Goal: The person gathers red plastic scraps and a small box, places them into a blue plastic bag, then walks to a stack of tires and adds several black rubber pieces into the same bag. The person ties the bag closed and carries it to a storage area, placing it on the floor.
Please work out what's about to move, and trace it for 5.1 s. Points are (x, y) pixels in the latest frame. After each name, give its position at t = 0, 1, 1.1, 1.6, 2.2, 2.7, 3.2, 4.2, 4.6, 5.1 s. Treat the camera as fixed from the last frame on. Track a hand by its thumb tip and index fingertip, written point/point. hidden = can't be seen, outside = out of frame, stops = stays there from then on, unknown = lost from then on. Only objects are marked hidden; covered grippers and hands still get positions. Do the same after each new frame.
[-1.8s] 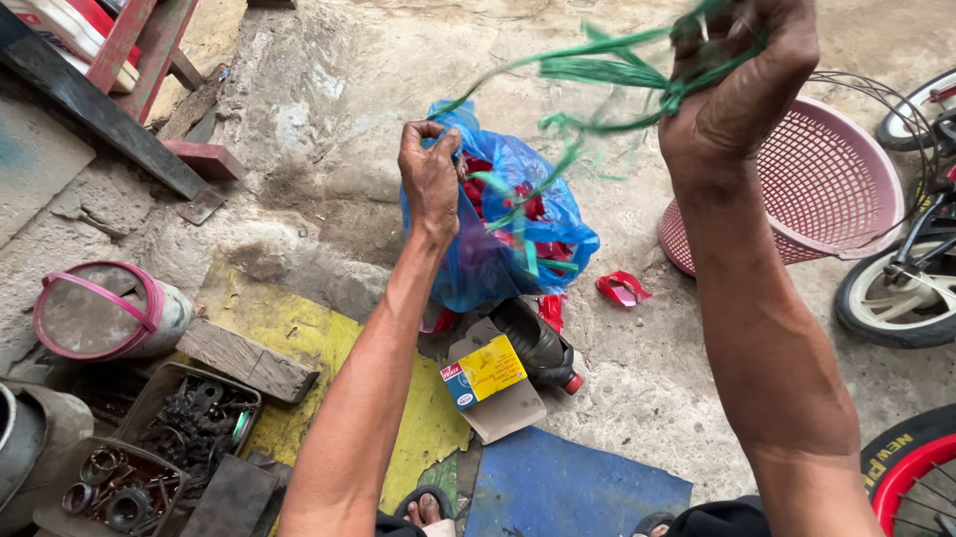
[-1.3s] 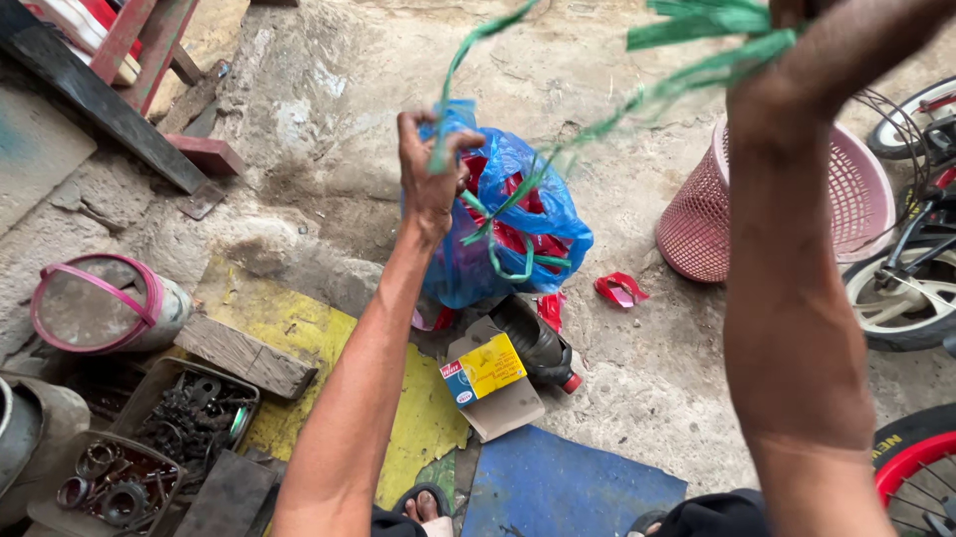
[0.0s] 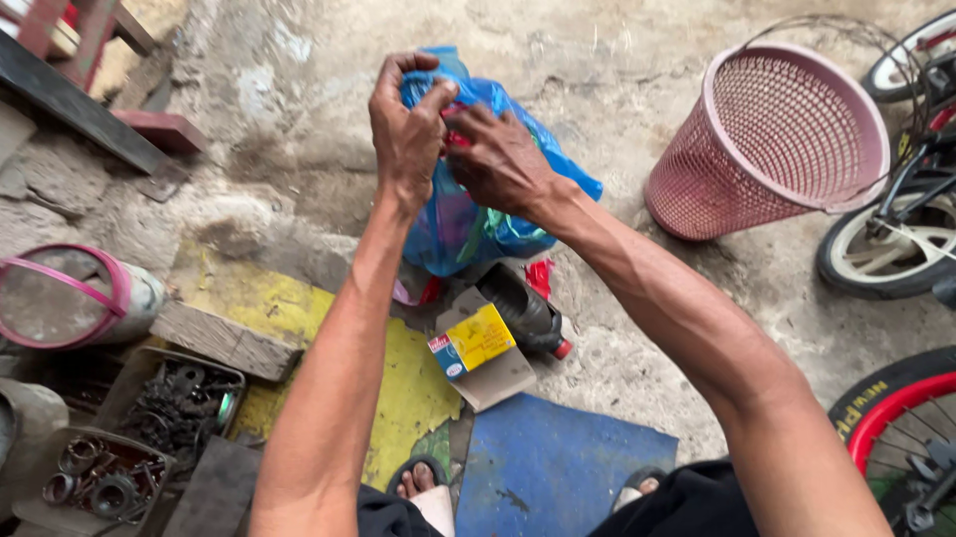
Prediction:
blue plastic bag: (485, 186) (520, 86) (520, 66) (429, 64) (357, 100) (293, 125) (338, 115) (336, 141) (347, 153) (378, 164)
green plastic string: (500, 228) (428, 209) stops
crumpled red plastic scrap: hidden (598, 201) (586, 200) (521, 192) (445, 155) (343, 106) hidden hidden hidden hidden
red plastic strip: (539, 277) (539, 277) (539, 277) hidden hidden (290, 93) hidden hidden hidden hidden
red and pink plastic scrap: (418, 291) (418, 291) (418, 291) (418, 291) (374, 279) (442, 129) hidden hidden hidden hidden
left hand: (448, 85)/(436, 66) (495, 16)/(479, 12) outside outside (314, 27)/(309, 24) (266, 37)/(263, 30) (291, 26)/(291, 23) (309, 57)/(305, 48) (333, 75)/(319, 60) (351, 81)/(344, 70)
right hand: (451, 171)/(441, 149) (585, 214)/(588, 182) (577, 205)/(577, 183) (519, 202)/(510, 203) (354, 276)/(351, 274) (325, 113)/(328, 103) (298, 127)/(303, 115) (299, 108)/(298, 82) (358, 147)/(349, 140) (465, 315)/(482, 265)

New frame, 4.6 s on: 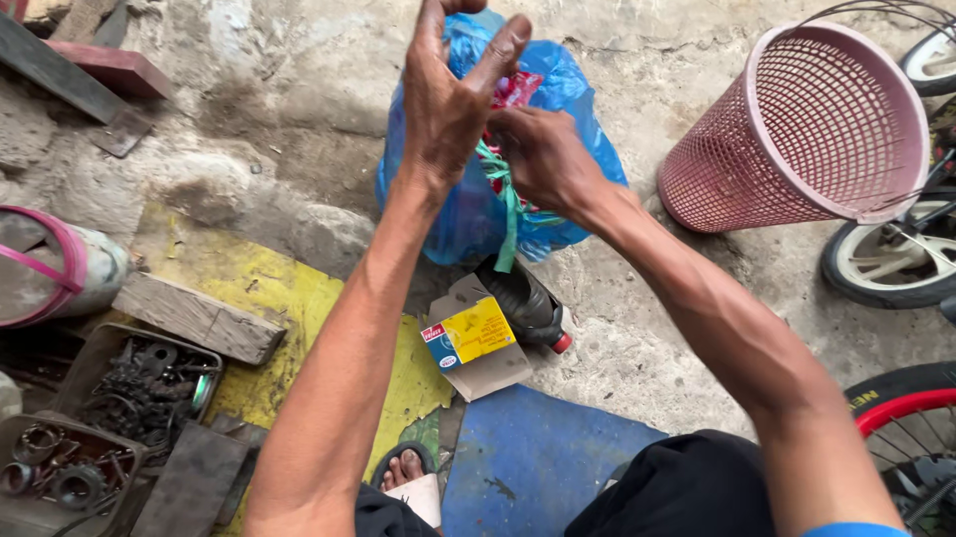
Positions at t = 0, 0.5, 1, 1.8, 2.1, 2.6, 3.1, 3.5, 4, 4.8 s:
blue plastic bag: (508, 149) (552, 169) (587, 176) (592, 188) (599, 190) (592, 193) (519, 204) (526, 200) (474, 206) (470, 186)
black bottle with red cap: (524, 304) (524, 304) (547, 312) (543, 322) (545, 320) (584, 336) (632, 267) (491, 184) (444, 194) (444, 194)
small yellow and blue cardboard box: (472, 340) (472, 340) (472, 340) (472, 340) (472, 340) (472, 340) (472, 340) (472, 340) (472, 340) (611, 312)
left hand: (521, 28)/outside (553, 42)/(519, 20) (584, 59)/(547, 33) (595, 65)/(551, 39) (616, 75)/(569, 44) (597, 73)/(548, 37) (551, 74)/(491, 22) (555, 77)/outside (443, 79)/(398, 34) (439, 53)/(395, 0)
right hand: (498, 134)/(484, 122) (563, 336)/(582, 275) (550, 336)/(577, 298) (551, 332)/(576, 311) (542, 322)/(567, 302) (589, 348)/(611, 330) (697, 284)/(682, 254) (455, 181)/(476, 146) (471, 298)/(471, 292) (675, 304)/(644, 284)

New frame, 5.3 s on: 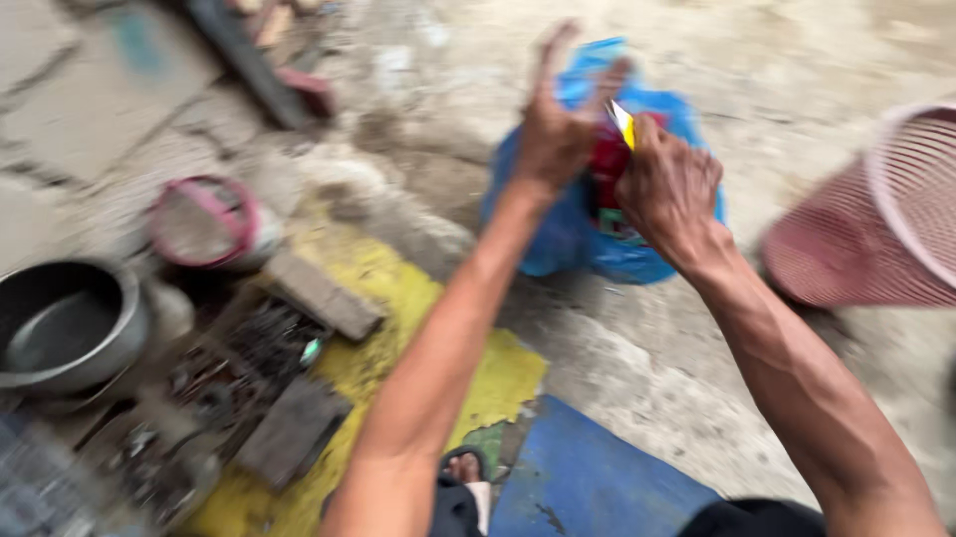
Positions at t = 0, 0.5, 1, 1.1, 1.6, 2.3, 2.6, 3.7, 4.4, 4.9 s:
blue plastic bag: (600, 179) (625, 182) (649, 169) (669, 169) (782, 85) hidden hidden hidden hidden hidden
small yellow and blue cardboard box: (623, 125) (649, 178) hidden hidden hidden hidden hidden hidden hidden hidden
left hand: (627, 76)/(590, 24) (634, 85)/(584, 40) (680, 67)/(636, 36) (701, 63)/(656, 40) outside unknown
right hand: (636, 161)/(641, 143) (581, 166)/(610, 125) (733, 119)/(736, 123) (776, 89)/(760, 92) outside unknown

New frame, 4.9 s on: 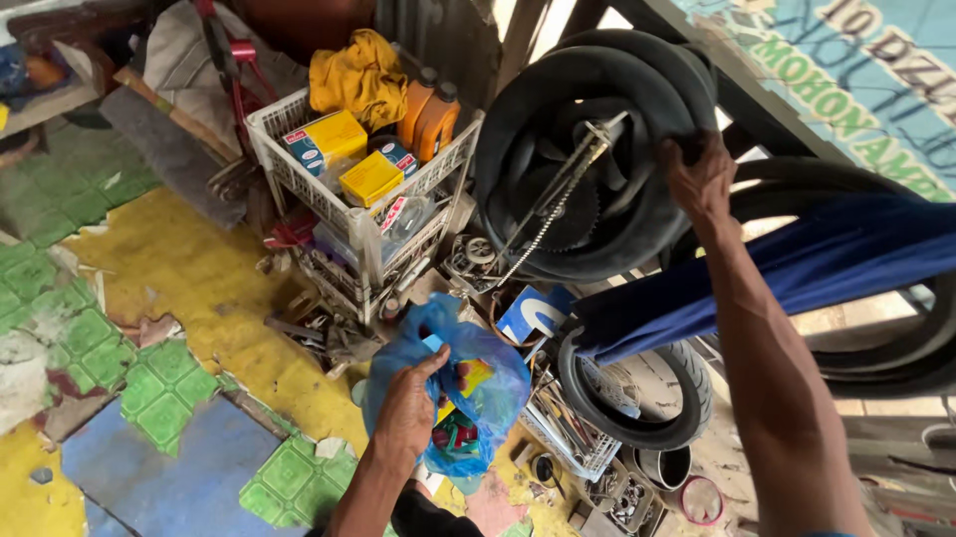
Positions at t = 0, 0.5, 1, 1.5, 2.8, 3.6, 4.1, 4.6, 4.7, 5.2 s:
blue plastic bag: (451, 391) (454, 346) (422, 346) (423, 344) (408, 360) (410, 360) (411, 364) (403, 370) stops
wide black rubber inner tube: (587, 164) (593, 167) (556, 160) (456, 298) (452, 330) (458, 334) stops
limp black rubber inner tube: hidden hidden hidden (590, 163) (611, 140) (648, 171) (603, 169) (601, 175) (598, 173) (591, 169)
left hand: (443, 352)/(454, 362) (463, 324)/(474, 332) (441, 322)/(447, 329) (449, 293)/(458, 302) (444, 329)/(443, 322) (451, 335)/(448, 333) (452, 338)/(448, 332) (443, 342)/(438, 337) (441, 342)/(436, 336) (445, 333)/(445, 326)
right hand: (665, 134)/(687, 132) (678, 111)/(694, 132) (621, 114)/(628, 133) (494, 317)/(487, 306) (651, 77)/(644, 75) (735, 83)/(734, 80) (591, 169)/(611, 139) (635, 173)/(633, 151) (619, 176)/(613, 147) (572, 202)/(626, 148)

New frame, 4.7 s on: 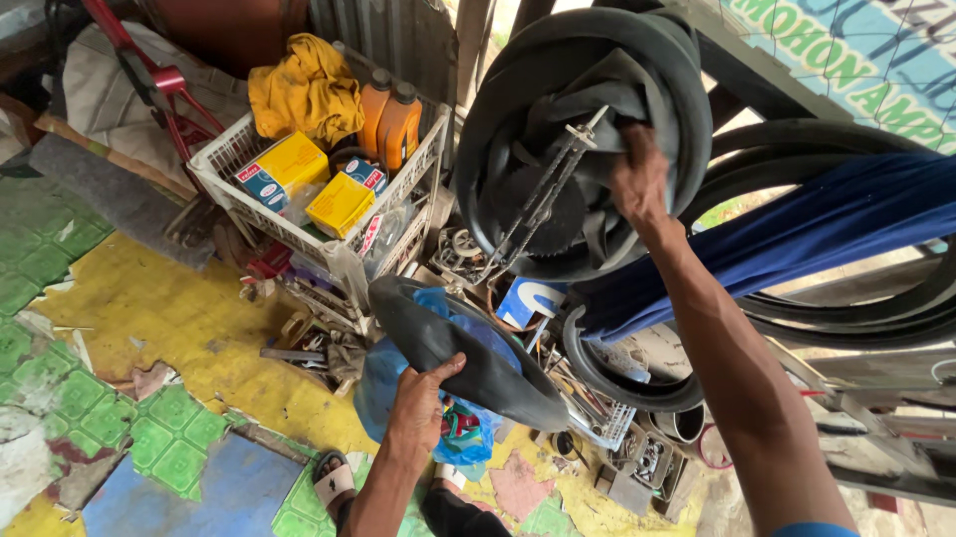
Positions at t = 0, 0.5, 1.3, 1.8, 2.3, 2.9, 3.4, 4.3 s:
blue plastic bag: (426, 400) (421, 401) (469, 329) (445, 359) (467, 371) (471, 409) (431, 436) outside
wide black rubber inner tube: (468, 354) (473, 352) (560, 198) (566, 164) (558, 174) (529, 205) stops
left hand: (461, 361)/(454, 353) (466, 352)/(463, 343) (470, 288)/(475, 299) (471, 315)/(475, 329) (494, 370)/(494, 373) (504, 402)/(507, 404) (479, 454)/(487, 452) outside
right hand: (627, 151)/(616, 119) (579, 188)/(632, 119) (601, 146)/(605, 132) (626, 58)/(645, 75) (652, 96)/(673, 84) (591, 288)/(593, 282) (494, 458)/(493, 442) outside

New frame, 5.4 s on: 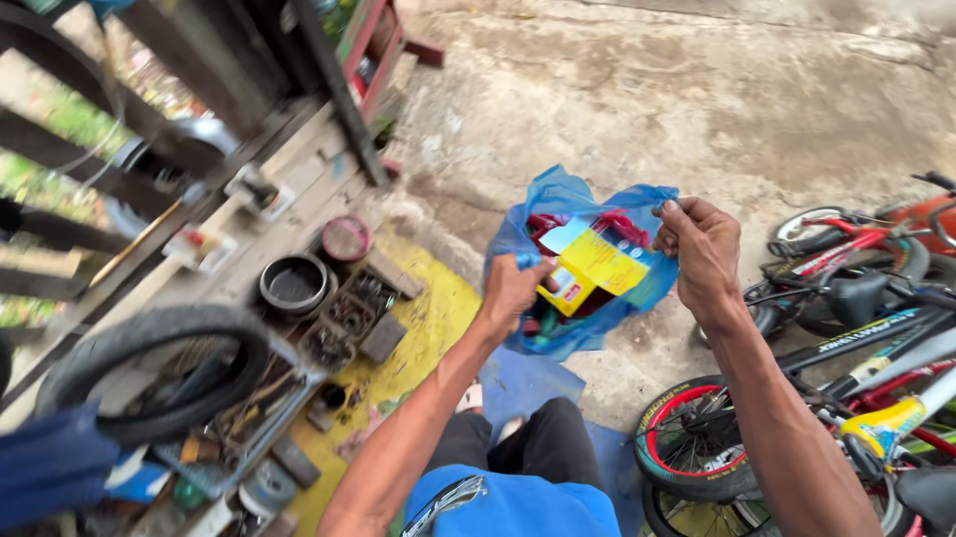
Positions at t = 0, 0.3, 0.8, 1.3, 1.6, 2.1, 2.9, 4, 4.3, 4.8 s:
blue plastic bag: (580, 265) (592, 192) (625, 55) outside outside outside outside outside outside outside
left hand: (553, 262)/(552, 275) (547, 154)/(549, 173) (588, 11)/(587, 34) outside outside outside outside outside outside outside
right hand: (665, 204)/(660, 213) (689, 133)/(680, 144) (687, 11)/(686, 16) outside outside outside outside outside outside outside

